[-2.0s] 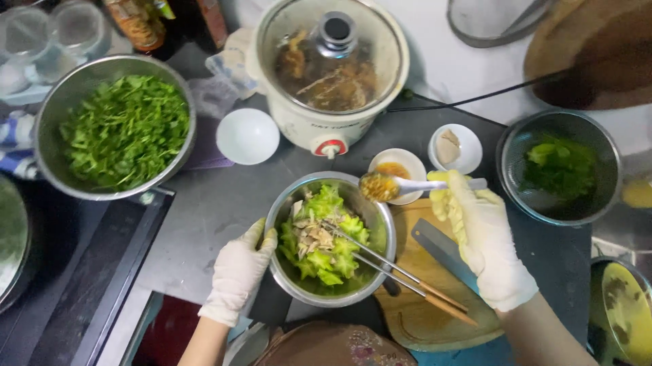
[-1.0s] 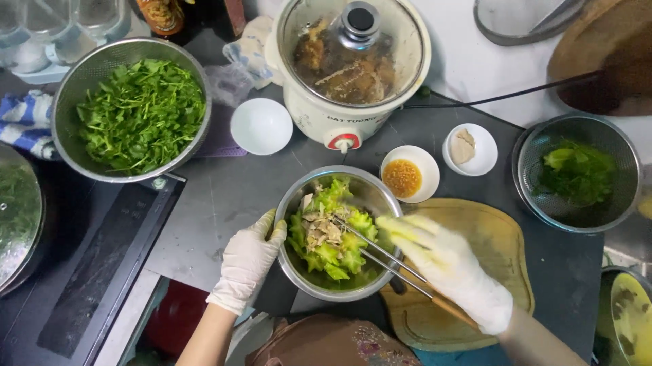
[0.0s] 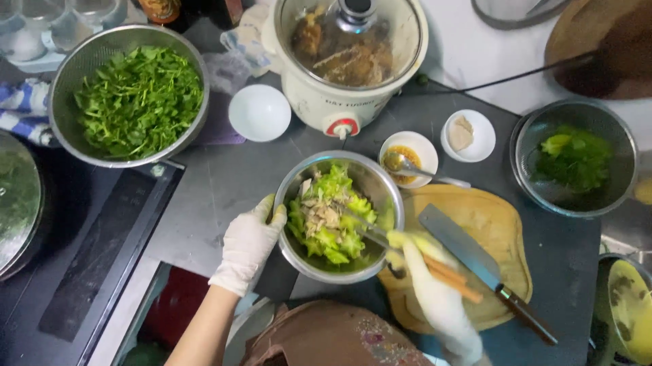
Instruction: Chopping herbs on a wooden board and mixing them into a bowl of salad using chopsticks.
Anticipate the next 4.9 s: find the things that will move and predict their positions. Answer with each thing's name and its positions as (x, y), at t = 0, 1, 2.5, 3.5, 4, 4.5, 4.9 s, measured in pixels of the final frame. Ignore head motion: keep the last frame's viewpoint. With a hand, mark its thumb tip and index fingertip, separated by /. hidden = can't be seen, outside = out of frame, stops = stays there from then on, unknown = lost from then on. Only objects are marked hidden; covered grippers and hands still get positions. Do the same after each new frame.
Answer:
pair of metal chopsticks with wooden handles: (410, 254) (397, 270) (447, 242) (405, 202) (409, 313) (482, 266) (430, 233)
star fruit and meat salad: (329, 216) (335, 222) (332, 229) (343, 232) (343, 229) (340, 221) (336, 221)
right hand: (409, 248)/(403, 236) (399, 277)/(388, 262) (438, 230)/(419, 230) (386, 203)/(383, 201) (408, 315)/(386, 297) (472, 253)/(456, 240) (427, 219)/(416, 213)

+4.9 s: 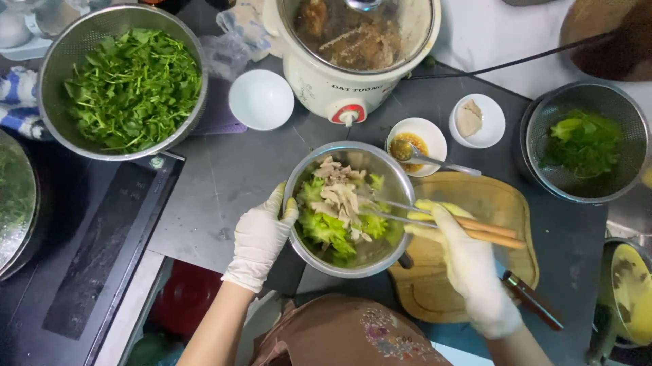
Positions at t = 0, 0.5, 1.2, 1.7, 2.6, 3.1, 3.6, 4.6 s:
pair of metal chopsticks with wooden handles: (438, 220) (376, 285) (411, 255) (406, 254) (410, 255) (423, 265) (410, 225) (468, 236)
right hand: (434, 205)/(422, 199) (369, 284)/(358, 267) (409, 248)/(395, 232) (420, 238)/(409, 227) (409, 258)/(400, 242) (400, 217)/(396, 214) (399, 220)/(391, 214) (463, 229)/(447, 229)

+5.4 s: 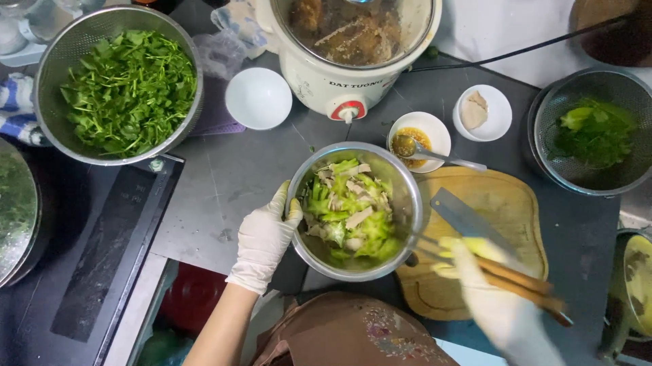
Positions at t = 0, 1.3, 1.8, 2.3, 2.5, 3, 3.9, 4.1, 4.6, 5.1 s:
pair of metal chopsticks with wooden handles: (474, 266) (459, 260) (453, 267) (421, 276) (464, 262) (439, 264) (389, 265) (410, 263) (460, 233) (484, 229)
right hand: (464, 244)/(450, 239) (449, 250)/(439, 238) (455, 266)/(454, 255) (429, 261)/(411, 246) (448, 254)/(436, 250) (424, 258)/(415, 252) (377, 269)/(364, 249) (392, 264)/(385, 247) (435, 218)/(421, 205) (439, 228)/(418, 221)

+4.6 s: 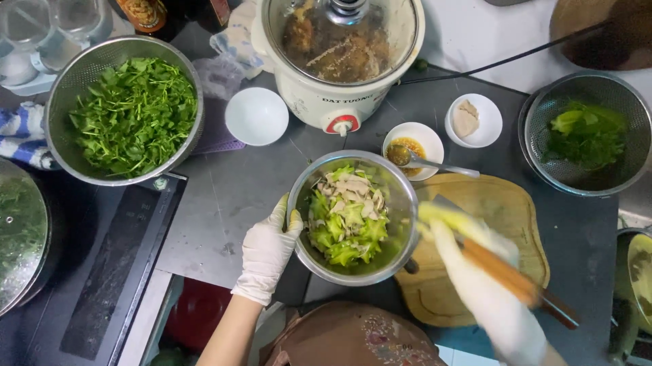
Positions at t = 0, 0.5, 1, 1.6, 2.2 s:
pair of metal chopsticks with wooden handles: (453, 238) (474, 232) (428, 264) (421, 262) (493, 289)
right hand: (428, 224)/(415, 213) (430, 234)/(411, 228) (419, 269)/(406, 252) (412, 269)/(397, 253) (476, 269)/(463, 258)

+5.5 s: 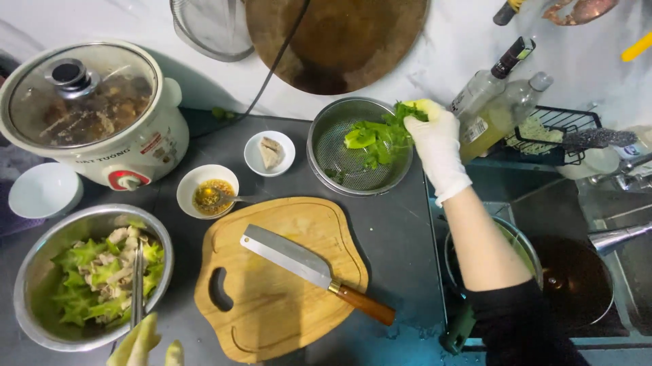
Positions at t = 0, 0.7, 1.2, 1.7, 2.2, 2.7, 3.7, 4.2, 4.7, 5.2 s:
bunch of green herbs: (395, 132) (379, 164) (262, 282) (274, 279) (278, 273) (280, 275) (281, 276) (275, 286) (276, 287) (282, 283)
right hand: (407, 121)/(404, 105) (379, 174)/(368, 141) (309, 235)/(315, 223) (384, 159)/(383, 147) (369, 144)/(369, 139) (374, 120)/(372, 116) (382, 146)/(378, 141) (298, 275)/(282, 267) (304, 284)/(280, 273) (386, 147)/(385, 134)

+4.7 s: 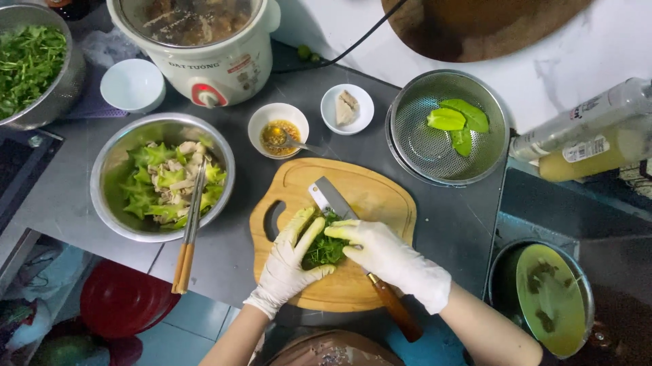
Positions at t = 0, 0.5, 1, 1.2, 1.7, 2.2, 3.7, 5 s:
bunch of green herbs: (324, 242) (327, 240) (329, 240) (329, 239) (325, 237) (328, 231) (339, 237) (336, 230)
kitchen knife with wooden handle: (364, 264) (364, 264) (364, 264) (364, 264) (364, 264) (402, 262) (377, 272) (350, 256)
left hand: (335, 266)/(322, 219) (331, 265)/(327, 224) (331, 266)/(327, 225) (330, 264)/(326, 223) (331, 264)/(319, 219) (320, 246)/(331, 232) (338, 248)/(334, 240) (327, 250)/(327, 244)
right hand: (347, 248)/(327, 229) (478, 135)/(483, 120) (456, 142)/(454, 145) (450, 139)/(452, 133) (374, 251)/(374, 234) (412, 305)/(414, 268) (383, 311)/(387, 283) (362, 294)/(361, 269)

